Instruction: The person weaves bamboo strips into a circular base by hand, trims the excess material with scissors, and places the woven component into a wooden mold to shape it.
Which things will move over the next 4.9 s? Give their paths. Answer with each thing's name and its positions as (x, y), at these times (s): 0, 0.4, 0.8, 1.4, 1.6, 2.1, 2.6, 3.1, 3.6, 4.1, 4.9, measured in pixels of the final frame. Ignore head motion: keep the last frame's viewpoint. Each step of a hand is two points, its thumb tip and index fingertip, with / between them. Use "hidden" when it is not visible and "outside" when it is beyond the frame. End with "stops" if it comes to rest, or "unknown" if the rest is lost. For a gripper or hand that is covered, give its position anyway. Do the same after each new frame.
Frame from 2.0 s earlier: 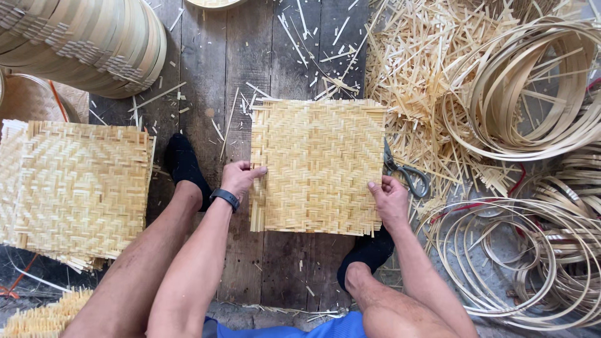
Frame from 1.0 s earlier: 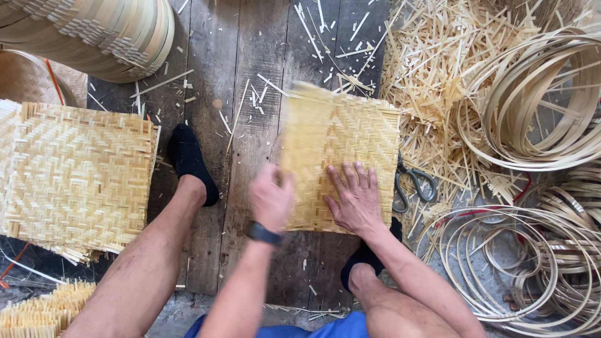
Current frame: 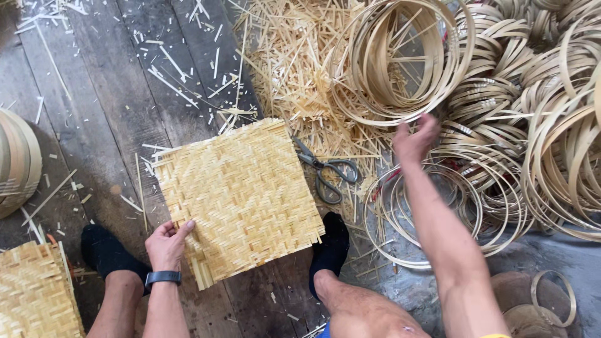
single thin bamboo hoop: hidden (404, 66) (481, 82) (476, 155) (453, 217) (413, 193) (281, 146) (310, 183) (329, 242) (334, 263) (337, 297)
small bunch of bamboo hoops: (402, 58) (404, 66) (478, 78) (465, 148) (445, 210) (424, 203) (488, 91) (436, 79) (415, 95) stops
left hand: (191, 223)/(181, 220) (191, 227)/(172, 224) (182, 209)/(137, 204) (355, 177)/(339, 135) (389, 187)/(395, 185) (347, 172)/(356, 170) (176, 176)/(199, 169) (214, 199)/(233, 195) (210, 219)/(236, 216) (226, 213)/(221, 241) (231, 236)/(253, 248)
right hand: (401, 121)/(421, 114) (445, 104)/(446, 108) (562, 83)/(551, 78) (550, 183)/(549, 172) (531, 190)/(534, 178) (509, 179)/(519, 172) (522, 129)/(513, 133) (435, 149)/(433, 139) (343, 158)/(333, 147) (324, 177)/(318, 177) (265, 238)/(263, 217)

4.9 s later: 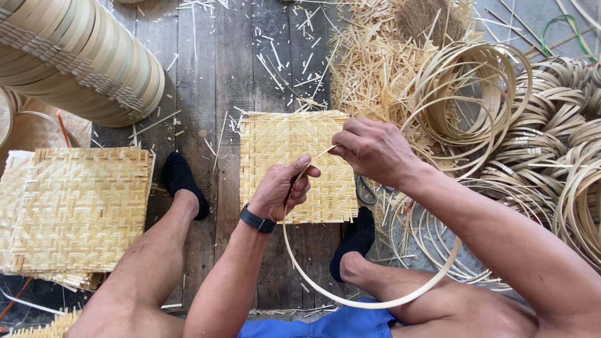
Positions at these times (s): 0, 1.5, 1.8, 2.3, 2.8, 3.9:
single thin bamboo hoop: (372, 223) (309, 105) (309, 144) (320, 172) (322, 177) (314, 152)
left hand: (303, 156)/(313, 174) (224, 134)/(240, 129) (228, 120)/(247, 126) (257, 119)/(250, 141) (267, 122)/(255, 141) (231, 140)/(238, 157)
right hand: (332, 158)/(336, 142) (403, 86)/(377, 104) (383, 96)/(370, 90) (371, 105)/(357, 113) (363, 114)/(383, 137) (382, 105)/(387, 130)

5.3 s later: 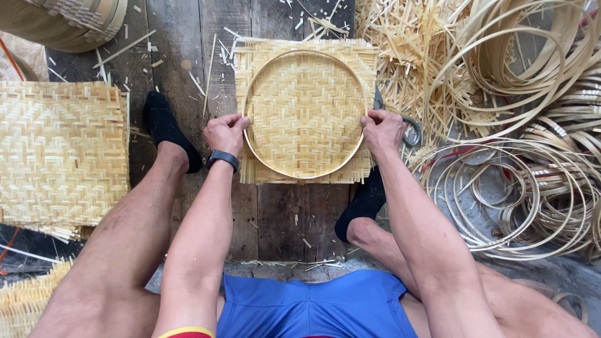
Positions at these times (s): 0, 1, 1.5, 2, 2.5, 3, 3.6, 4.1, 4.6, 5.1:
square woven bamboo mat: (304, 111) (304, 111) (304, 111) (308, 111) (308, 113) (304, 121) (308, 117) (307, 114) (300, 106) (299, 69)
single thin bamboo hoop: (304, 115) (303, 114) (304, 115) (308, 102) (308, 95) (305, 108) (310, 108) (310, 103) (299, 103) (299, 70)
left hand: (245, 119)/(239, 114) (245, 119)/(241, 117) (245, 115)/(237, 108) (307, 51)/(307, 53) (310, 47)/(307, 54) (310, 53)/(305, 62) (303, 53)/(294, 77) (256, 83)/(257, 100) (243, 74)/(242, 85) (220, 78)/(216, 86)
right hand: (364, 118)/(368, 113) (363, 118)/(367, 114) (344, 120)/(357, 102) (279, 168)/(277, 141) (321, 49)/(324, 41) (342, 67)/(353, 77) (356, 55)/(357, 61) (268, 61)/(280, 70) (320, 43)/(322, 43) (398, 89)/(401, 89)

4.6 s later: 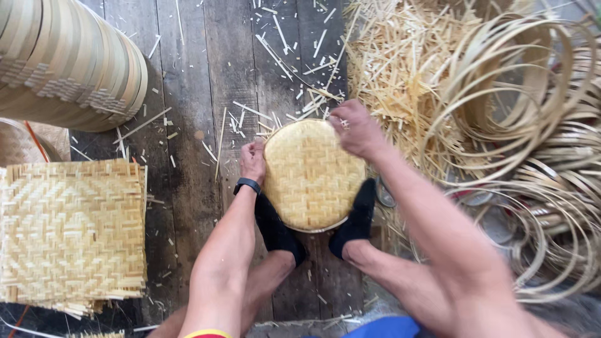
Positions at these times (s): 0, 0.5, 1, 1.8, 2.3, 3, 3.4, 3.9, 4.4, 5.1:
square woven bamboo mat: (314, 175) (313, 149) (317, 193) (323, 210) (327, 211) (328, 210) (325, 210) (312, 203) (318, 211) (319, 212)
single thin bamboo hoop: (314, 176) (313, 150) (317, 194) (323, 209) (327, 211) (327, 211) (325, 210) (312, 203) (318, 211) (319, 212)
large metal scissors: (383, 188) (383, 188) (383, 188) (383, 188) (383, 188) (383, 188) (396, 188) (418, 201) (389, 191) (384, 186)
left hand: (258, 140)/(257, 147) (236, 148)/(233, 153) (249, 175)/(261, 179) (279, 195)/(265, 186) (336, 182)/(329, 160) (340, 172)/(311, 141) (348, 180)/(288, 176) (348, 197)/(313, 163) (354, 218)/(337, 174) (351, 219)/(335, 183)
right hand: (332, 121)/(333, 118) (412, 170)/(415, 165) (377, 167)/(367, 174) (365, 199)/(370, 193) (353, 186)/(370, 180) (373, 183)/(384, 178) (399, 215)/(410, 196) (407, 209)/(423, 199) (383, 205)/(402, 186) (380, 191)/(403, 185)

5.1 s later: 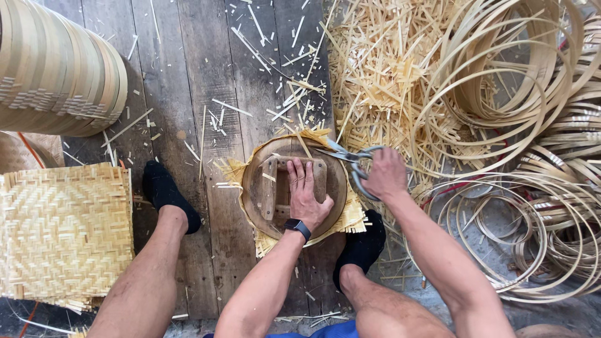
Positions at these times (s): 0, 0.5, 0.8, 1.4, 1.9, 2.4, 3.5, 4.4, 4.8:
large metal scissors: (352, 159) (350, 161) (365, 166) (360, 163) (364, 162) (362, 158) (357, 160) (347, 150) (347, 145)
left hand: (328, 195)/(308, 160) (324, 206)/(318, 167) (314, 214)/(321, 177) (331, 187)/(295, 169) (327, 204)/(306, 167) (321, 213)/(311, 173) (317, 195)/(287, 165) (319, 200)/(305, 158) (318, 209)/(316, 166)
right hand: (358, 168)/(381, 160) (354, 166)/(374, 162) (379, 169)/(387, 168) (365, 174)/(381, 160) (378, 166)/(386, 165) (380, 162)/(389, 164) (373, 171)/(384, 160) (369, 148)/(368, 160) (368, 152)/(372, 149)

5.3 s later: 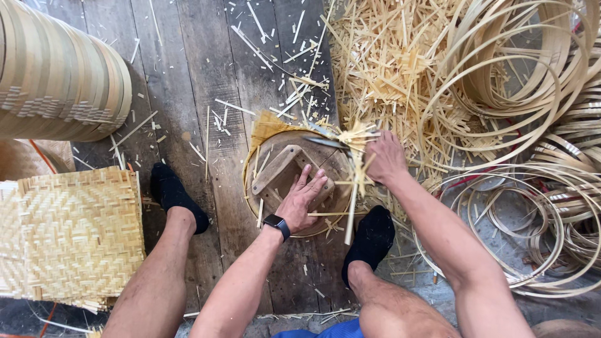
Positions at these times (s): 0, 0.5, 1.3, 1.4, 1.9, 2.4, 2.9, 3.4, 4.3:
large metal scissors: (347, 145) (353, 151) (360, 155) (371, 158) (379, 159) (362, 154) (345, 145) (386, 149) (382, 152)
left hand: (315, 217)/(326, 176) (336, 190)/(301, 164) (325, 210)/(311, 169) (324, 216)/(314, 173) (314, 224)/(318, 179) (300, 225)/(316, 190) (301, 224)/(318, 194) (312, 201)/(313, 194) (333, 140)/(326, 137)
right hand: (373, 154)/(378, 159) (359, 160)/(381, 140) (375, 155)/(388, 160) (390, 159)/(397, 161) (389, 159)/(396, 160) (379, 163)/(389, 154) (359, 158)/(371, 155) (371, 169)/(403, 159) (347, 178)/(351, 179)

